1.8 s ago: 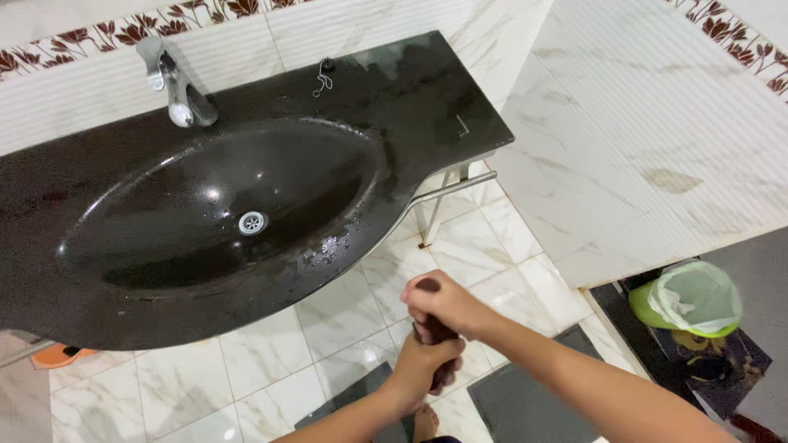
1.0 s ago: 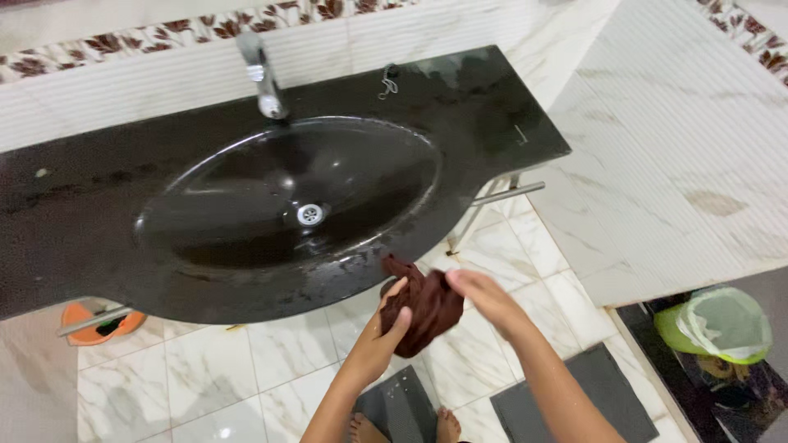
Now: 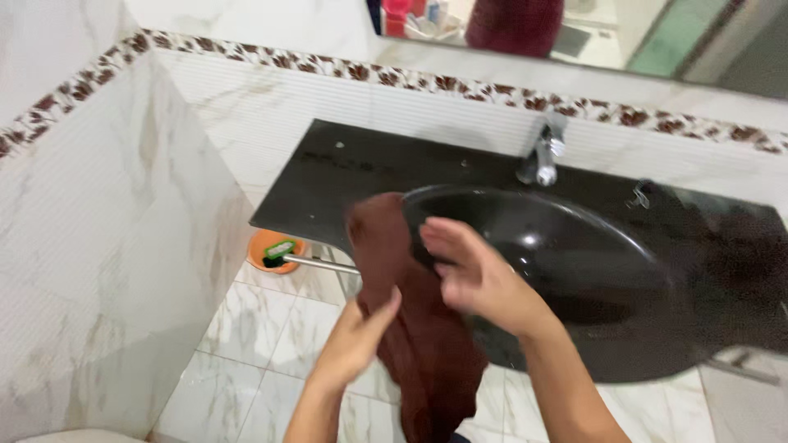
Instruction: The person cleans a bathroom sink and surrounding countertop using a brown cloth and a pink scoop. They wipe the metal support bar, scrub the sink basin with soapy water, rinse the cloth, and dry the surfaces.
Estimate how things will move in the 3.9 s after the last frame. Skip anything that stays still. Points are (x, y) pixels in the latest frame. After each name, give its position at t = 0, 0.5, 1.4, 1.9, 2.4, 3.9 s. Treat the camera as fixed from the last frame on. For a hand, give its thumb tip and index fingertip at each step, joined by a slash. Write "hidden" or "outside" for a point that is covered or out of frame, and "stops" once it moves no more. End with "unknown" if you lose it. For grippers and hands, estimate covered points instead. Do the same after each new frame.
brown cloth: (416, 320) (339, 181) (445, 187) (406, 280) (449, 315) (707, 218)
left hand: (398, 298)/(403, 283) (330, 163)/(326, 182) (337, 223)/(329, 225) (363, 273)/(354, 269) (436, 330)/(428, 323) (652, 205)/(642, 194)
right hand: (433, 284)/(418, 227) (357, 202)/(370, 183) (426, 186)/(446, 174) (386, 296)/(404, 266) (430, 334)/(433, 303) (702, 219)/(713, 211)

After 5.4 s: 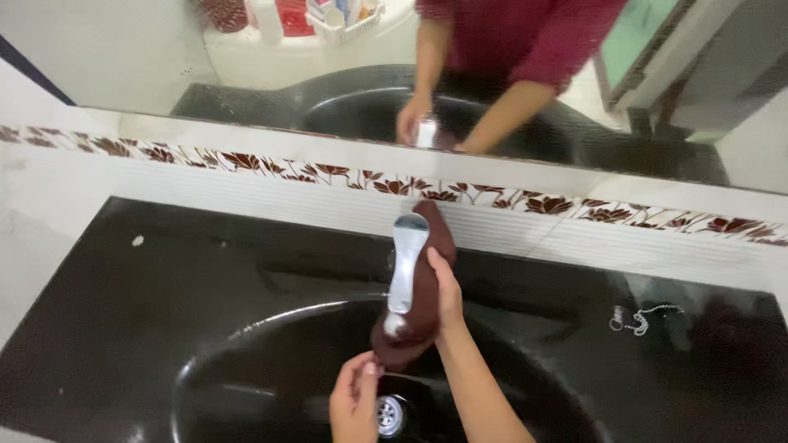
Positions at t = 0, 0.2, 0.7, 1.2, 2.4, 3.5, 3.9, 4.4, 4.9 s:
brown cloth: (421, 295) (423, 340) (396, 329) (383, 250) (528, 386) outside outside outside outside
left hand: (369, 366)/(373, 354) (328, 345)/(336, 336) (310, 320)/(322, 314) (314, 320)/(328, 313) (326, 371)/(342, 369) outside outside outside outside
right hand: (438, 254)/(418, 249) (439, 288)/(417, 292) (388, 299)/(414, 283) (361, 269)/(399, 222) (485, 387)/(512, 360) outside outside outside outside

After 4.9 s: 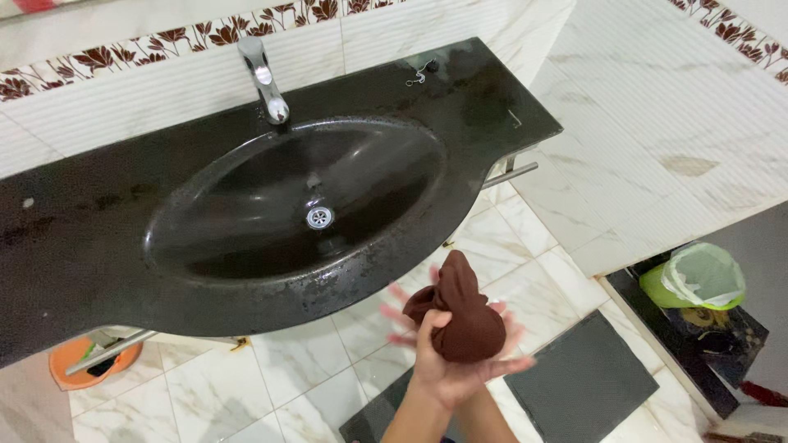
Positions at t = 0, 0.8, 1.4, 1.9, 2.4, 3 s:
brown cloth: (461, 314) (455, 349) (442, 309) (409, 319) (379, 309) (340, 303)
left hand: (449, 312)/(500, 297) (479, 335)/(470, 342) (454, 318)/(428, 302) (364, 347)/(367, 300) (284, 344)/(297, 331) (260, 355)/(297, 285)
right hand: (495, 312)/(465, 281) (417, 298)/(429, 309) (443, 266)/(441, 280) (449, 294)/(457, 288) (444, 207)/(438, 219) (363, 229)/(331, 240)

